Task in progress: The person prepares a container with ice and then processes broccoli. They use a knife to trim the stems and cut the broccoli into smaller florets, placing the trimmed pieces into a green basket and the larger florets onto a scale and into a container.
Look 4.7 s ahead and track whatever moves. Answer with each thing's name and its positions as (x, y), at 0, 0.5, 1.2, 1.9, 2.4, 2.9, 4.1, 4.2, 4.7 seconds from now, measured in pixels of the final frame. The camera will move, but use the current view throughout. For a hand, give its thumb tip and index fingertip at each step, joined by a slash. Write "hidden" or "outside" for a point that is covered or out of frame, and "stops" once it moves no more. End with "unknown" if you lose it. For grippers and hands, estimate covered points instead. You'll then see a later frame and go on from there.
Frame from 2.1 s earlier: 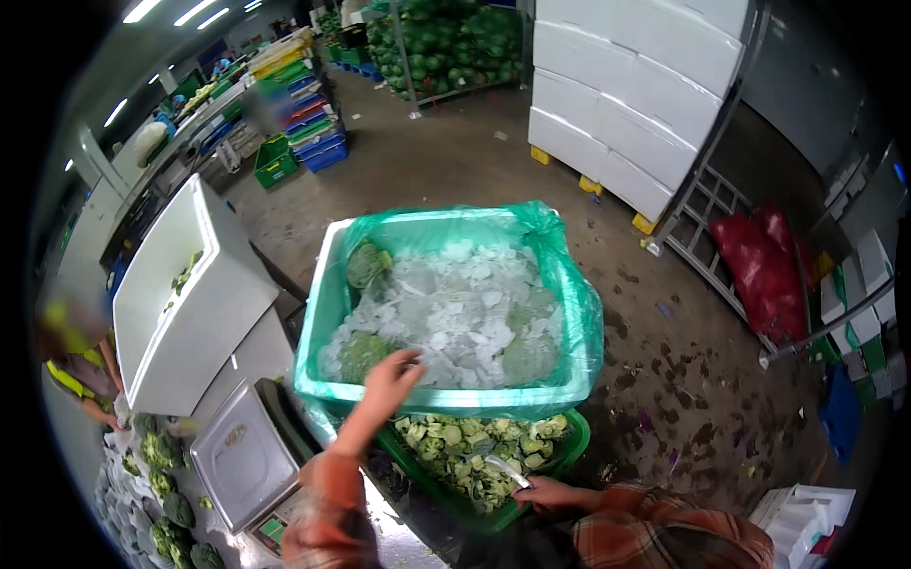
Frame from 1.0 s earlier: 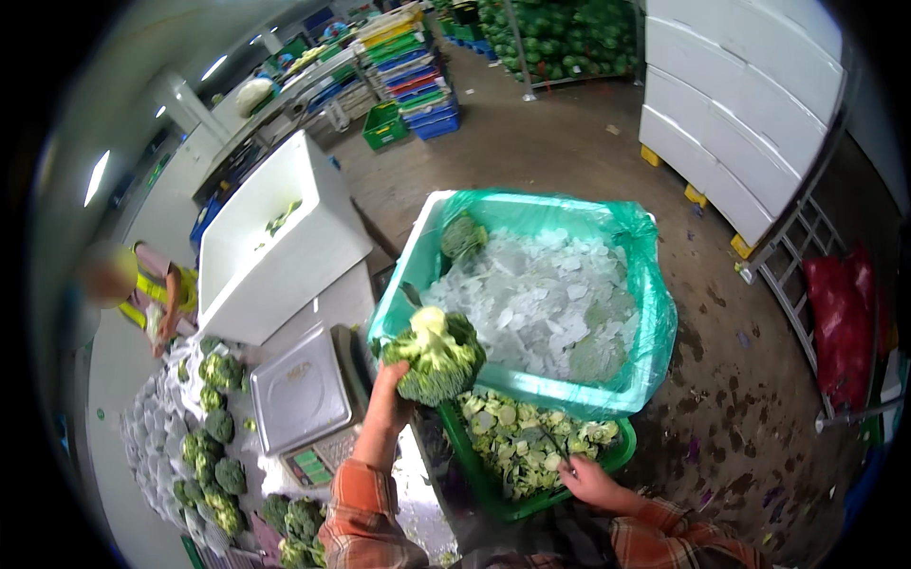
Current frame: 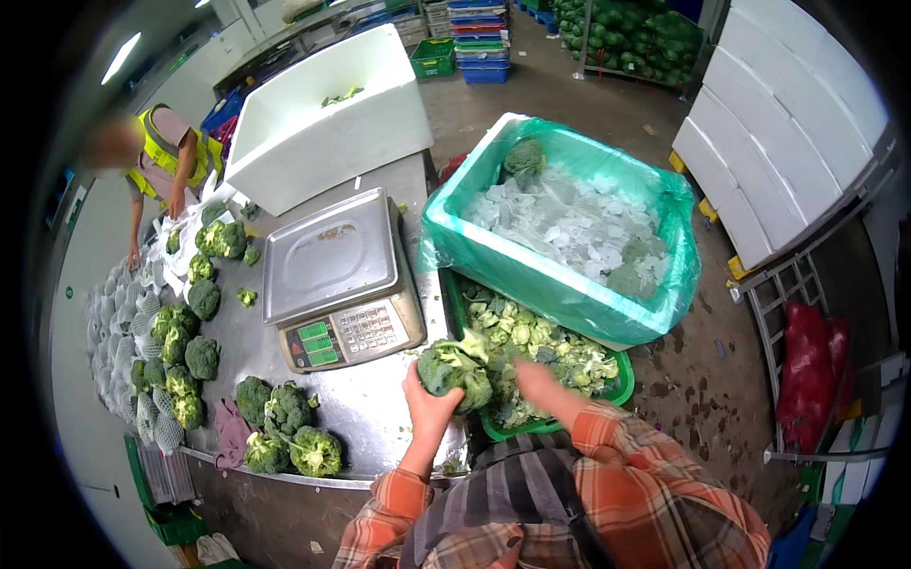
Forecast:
small knife: (479, 390) (480, 389) (502, 372) (539, 353) (535, 373) (539, 378) hidden hidden hidden
broccoli head: (455, 373) (443, 387) (429, 397) (382, 339) (189, 275) stops
broccoli head: (524, 158) (524, 158) (524, 158) (524, 158) (524, 158) (524, 158) (524, 158) (514, 160) (513, 189)
left hand: (457, 393)/(415, 365) (431, 410)/(414, 366) (413, 425)/(401, 384) (358, 354)/(354, 337) (319, 346)/(312, 342) (352, 274)/(298, 271) (504, 188)/(490, 177) (518, 175)/(495, 149) (510, 182)/(496, 167)
right hand: (522, 377)/(516, 368) (519, 391)/(511, 384) (526, 385)/(520, 383) (551, 374)/(557, 372) (549, 393)/(549, 388) (553, 398)/(555, 394) (543, 419)/(539, 413) (546, 429)/(543, 419) (541, 428)/(544, 429)

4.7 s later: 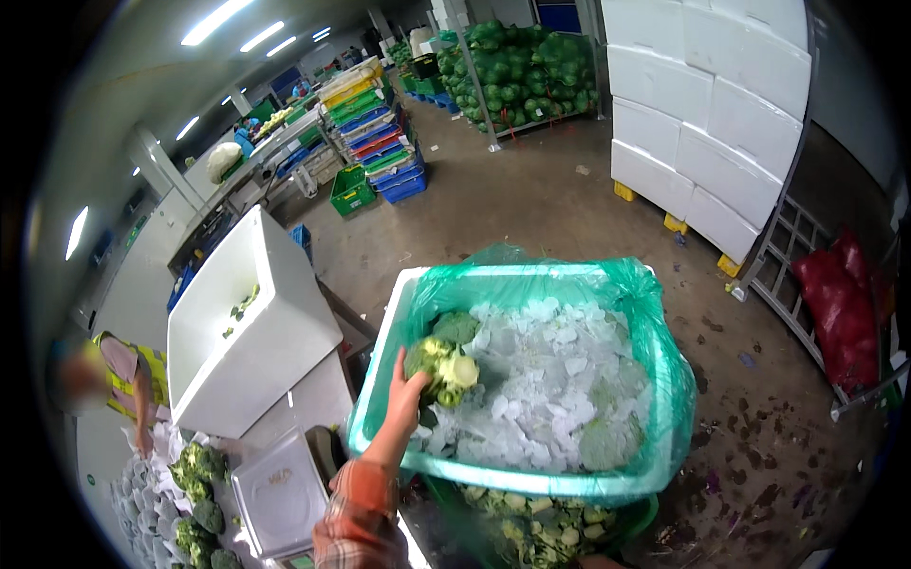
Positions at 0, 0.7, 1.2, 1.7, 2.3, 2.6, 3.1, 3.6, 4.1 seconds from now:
broccoli head: (440, 370) outside outside outside outside outside outside outside outside
left hand: (428, 374)/(412, 349) outside outside outside outside outside outside outside outside
right hand: outside/(575, 566) outside (568, 540)/(563, 533) outside (521, 547)/(515, 540) outside outside outside outside

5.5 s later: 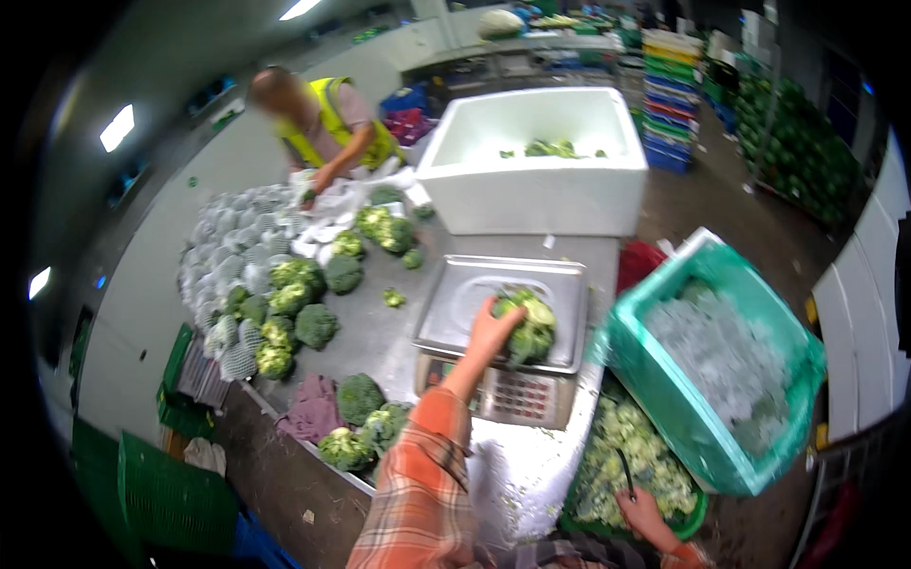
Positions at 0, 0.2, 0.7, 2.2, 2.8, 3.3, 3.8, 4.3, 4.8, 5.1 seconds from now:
small knife: (626, 475) (621, 479) (613, 494) hidden (630, 485) (615, 473) (593, 497) (593, 492) (622, 485) (582, 470)
broccoli head: (524, 324) (384, 267) hidden hidden hidden hidden hidden hidden hidden hidden
broccoli head: hidden hidden hidden (763, 367) (556, 477) (552, 482) (555, 478) (572, 474) (567, 471) (571, 478)
left hand: (517, 307)/(496, 299) (369, 266)/(388, 261) (620, 309)/(621, 298) (751, 359)/(729, 336) (537, 472)/(525, 453) (525, 492)/(532, 462) (537, 503)/(522, 464) (557, 497)/(540, 452) (550, 473)/(545, 457) (564, 476)/(553, 463)
right hand: (618, 495)/(618, 498) (617, 500)/(620, 493) (608, 515)/(604, 514) (655, 542)/(651, 541) (630, 502)/(627, 494) (610, 499)/(605, 490) (604, 514)/(601, 505) (609, 512)/(609, 505) (628, 496)/(627, 486) (604, 494)/(606, 487)

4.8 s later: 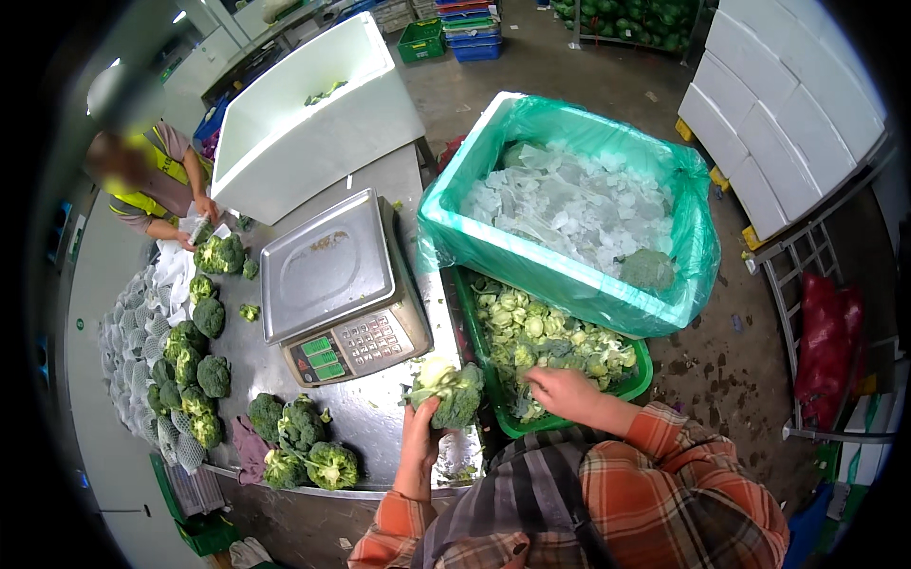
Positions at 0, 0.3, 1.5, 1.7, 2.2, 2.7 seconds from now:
small knife: (518, 378) (469, 382) (571, 361) (572, 368) (567, 360) (581, 361)
broccoli head: (447, 393) (458, 396) (321, 261) (321, 261) (321, 261) (153, 301)
left hand: (436, 401)/(430, 385) (453, 397)/(442, 388) (388, 352)/(372, 335) (440, 407)/(430, 392) (352, 286)/(317, 255) (153, 334)/(163, 329)
right hand: (531, 387)/(525, 377) (507, 395)/(505, 387) (580, 375)/(580, 374) (579, 376)/(578, 374) (575, 382)/(576, 380) (589, 384)/(591, 381)

